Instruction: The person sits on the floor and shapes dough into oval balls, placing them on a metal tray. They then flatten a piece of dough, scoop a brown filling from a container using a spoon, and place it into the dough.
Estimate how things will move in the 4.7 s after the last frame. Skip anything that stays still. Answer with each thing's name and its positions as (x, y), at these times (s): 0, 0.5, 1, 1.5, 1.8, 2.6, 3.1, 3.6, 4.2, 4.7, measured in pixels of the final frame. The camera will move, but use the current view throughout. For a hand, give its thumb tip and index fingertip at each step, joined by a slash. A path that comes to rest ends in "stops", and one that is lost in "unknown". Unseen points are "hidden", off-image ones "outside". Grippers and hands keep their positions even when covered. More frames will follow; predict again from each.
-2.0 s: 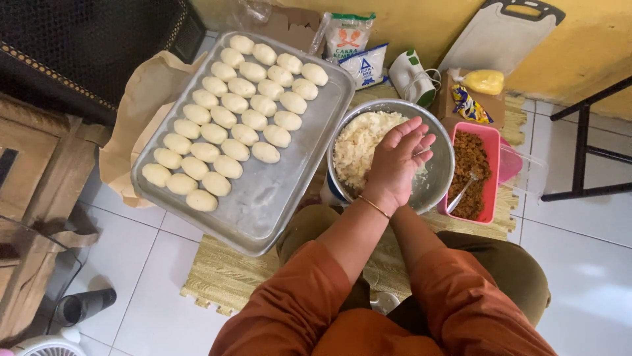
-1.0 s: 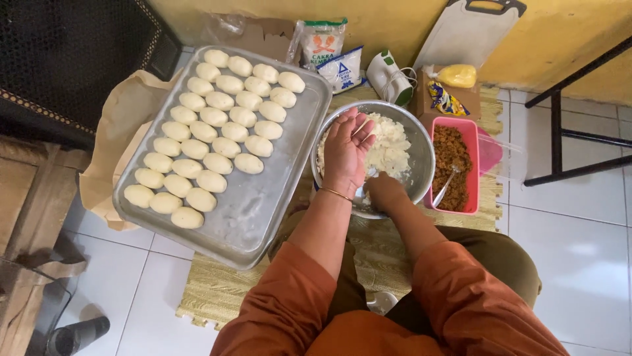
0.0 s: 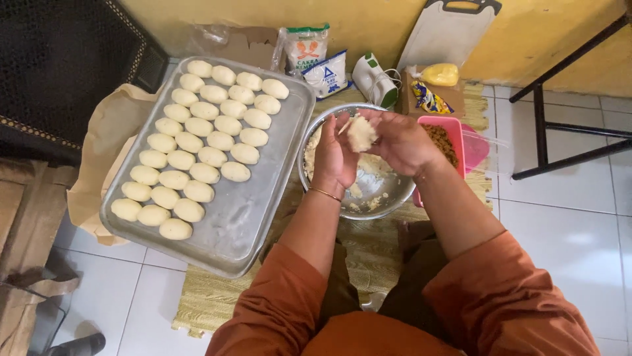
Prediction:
piece of pale dough: (360, 133) (350, 137) (368, 132) (355, 132) (353, 143) (328, 131) (311, 129) (330, 134) (354, 139) (348, 132)
left hand: (332, 117)/(348, 113) (337, 114)/(350, 111) (341, 107)/(368, 95) (333, 104)/(361, 97) (337, 109)/(358, 104) (307, 108)/(316, 102) (267, 114)/(298, 91) (288, 108)/(327, 87) (365, 128)/(356, 95) (316, 110)/(346, 87)
right hand: (374, 121)/(357, 113) (363, 135)/(359, 116) (362, 141)/(370, 114) (368, 143)/(368, 114) (356, 148)/(348, 133) (347, 207)/(353, 204) (355, 208)/(357, 204) (374, 142)/(371, 118) (363, 137)/(365, 105) (353, 140)/(360, 110)

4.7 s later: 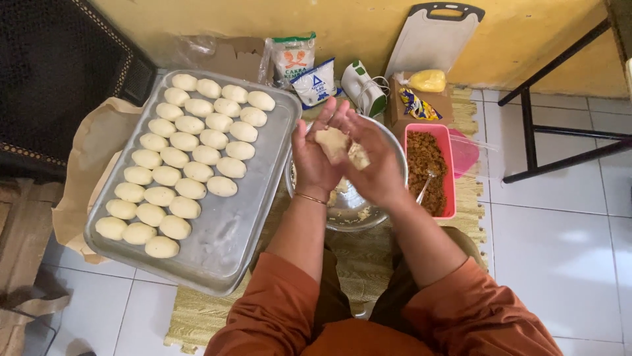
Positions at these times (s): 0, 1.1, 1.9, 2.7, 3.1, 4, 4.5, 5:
piece of pale dough: (333, 144) (338, 147) (328, 148) (331, 147) (334, 147) (330, 147) (321, 148) (324, 149)
left hand: (300, 123)/(330, 99) (301, 120)/(348, 112) (287, 117)/(334, 94) (303, 116)/(339, 93) (320, 120)/(342, 98) (314, 119)/(335, 103) (300, 115)/(328, 94) (302, 114)/(339, 96)
right hand: (337, 152)/(343, 123) (332, 150)/(328, 134) (346, 186)/(333, 139) (334, 199)/(334, 154) (310, 210)/(320, 144) (313, 217)/(317, 157) (320, 210)/(329, 154) (322, 217)/(330, 159)

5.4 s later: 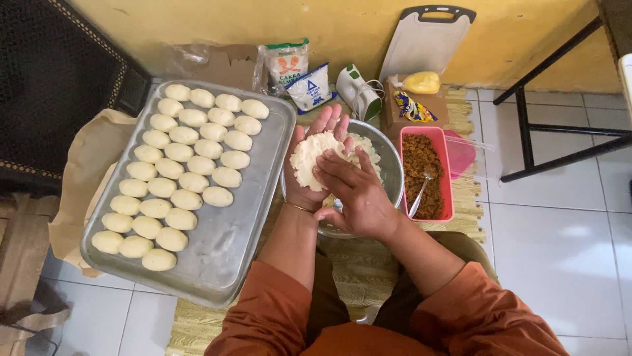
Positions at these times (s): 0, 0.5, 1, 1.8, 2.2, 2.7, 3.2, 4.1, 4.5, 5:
piece of pale dough: (316, 160) (318, 161) (320, 160) (313, 155) (308, 156) (310, 159) (312, 159) (321, 154) (323, 151) (333, 152)
left hand: (297, 128)/(328, 108) (303, 129)/(330, 109) (309, 129)/(332, 108) (285, 123)/(315, 100) (263, 128)/(313, 97) (261, 130)/(322, 100) (264, 131)/(328, 103) (276, 130)/(336, 102) (278, 128)/(340, 99) (314, 121)/(346, 101)
right hand: (312, 224)/(316, 173) (321, 220)/(319, 171) (307, 223)/(309, 154) (311, 228)/(309, 170) (351, 157)/(357, 145) (346, 204)/(347, 202) (340, 209)/(339, 206) (343, 167)/(326, 156) (340, 184)/(325, 168) (318, 207)/(324, 158)

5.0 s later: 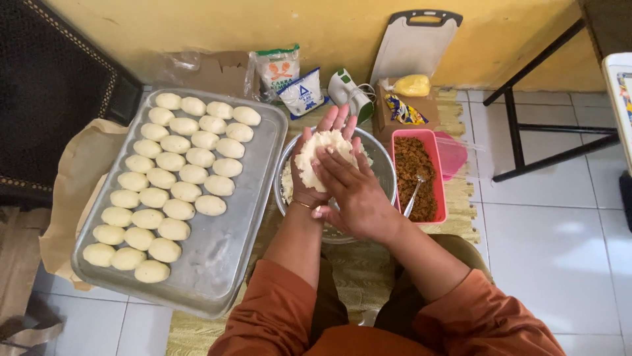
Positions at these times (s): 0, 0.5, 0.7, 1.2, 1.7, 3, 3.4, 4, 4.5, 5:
piece of pale dough: (324, 158) (330, 156) (331, 155) (315, 149) (355, 156) stops
metal spoon: (414, 195) (414, 195) (414, 195) (414, 195) (414, 196) hidden hidden hidden (413, 179) (424, 173)
left hand: (305, 128)/(336, 107) (301, 125)/(338, 104) (299, 124)/(339, 99) (279, 125)/(310, 95) (325, 128)/(362, 107) (326, 126)/(364, 107) (326, 125)/(363, 105) (324, 126)/(362, 105) stops
right hand: (311, 213)/(315, 164) (325, 213)/(327, 174) (362, 172)/(370, 146) (352, 194)/(341, 188) (413, 194)/(420, 197) (416, 184)/(416, 186) (410, 172)/(414, 181) (400, 181)/(404, 186) (409, 174)/(406, 175) (424, 177)/(421, 172)

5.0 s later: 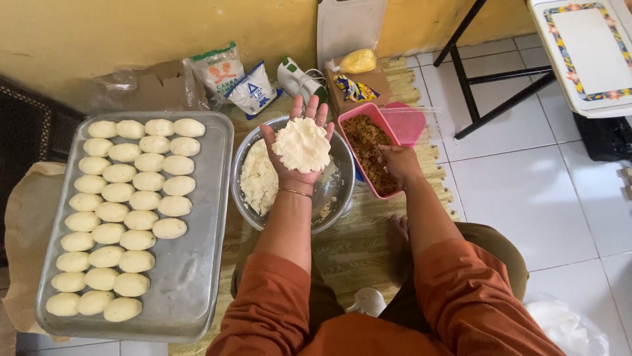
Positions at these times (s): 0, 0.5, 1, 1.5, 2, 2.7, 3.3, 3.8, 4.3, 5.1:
piece of pale dough: (302, 145) (314, 144) (334, 141) (337, 134) (331, 137) (331, 136) (338, 135) (339, 136) (334, 133) (333, 133)
metal spoon: (375, 147) (385, 145) (386, 139) (362, 135) (356, 135) (357, 135) (383, 125) (364, 131) (356, 134) (364, 132)
left hand: (260, 125)/(299, 96) (278, 127)/(311, 105) (301, 124)/(334, 105) (309, 107)/(338, 86) (308, 111)/(327, 89) (309, 110)/(327, 89) (316, 111)/(335, 91) (318, 110)/(336, 91) (314, 107)/(329, 88) (313, 108)/(327, 88)
right hand: (382, 150)/(379, 146) (398, 154)/(392, 146) (402, 154)/(394, 139) (377, 156)/(368, 146) (372, 156)/(362, 145) (375, 162)/(366, 151) (401, 148)/(394, 130) (376, 154)/(370, 140) (372, 159)/(362, 148) (383, 157)/(376, 145)

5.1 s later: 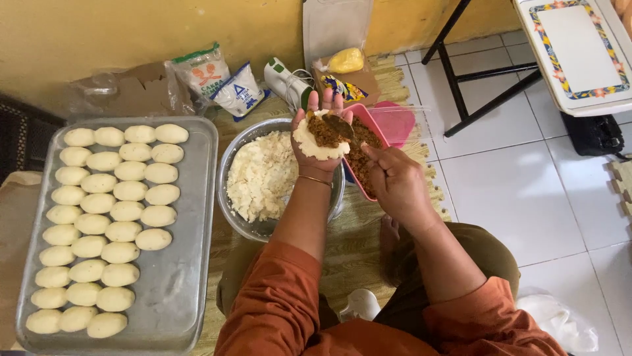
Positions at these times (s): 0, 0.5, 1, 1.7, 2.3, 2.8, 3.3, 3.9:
piece of pale dough: (321, 136) (320, 137) (322, 140) (311, 139) (307, 148) (275, 161) (264, 172) (252, 174)
metal spoon: (351, 138) (347, 143) (343, 147) (377, 129) (365, 153) hidden hidden hidden
left hand: (300, 112)/(313, 91) (300, 113)/(313, 95) (302, 116)/(316, 97) (289, 115)/(302, 95) (282, 120)/(296, 94) (244, 132)/(257, 103) (238, 140)/(252, 113) (240, 141)/(257, 113)
right hand: (371, 162)/(364, 150) (367, 166)/(360, 155) (364, 167)/(355, 161) (397, 154)/(391, 135) (367, 163)/(371, 160) (311, 171)/(306, 158) (276, 174)/(263, 170) (254, 191)/(247, 168)

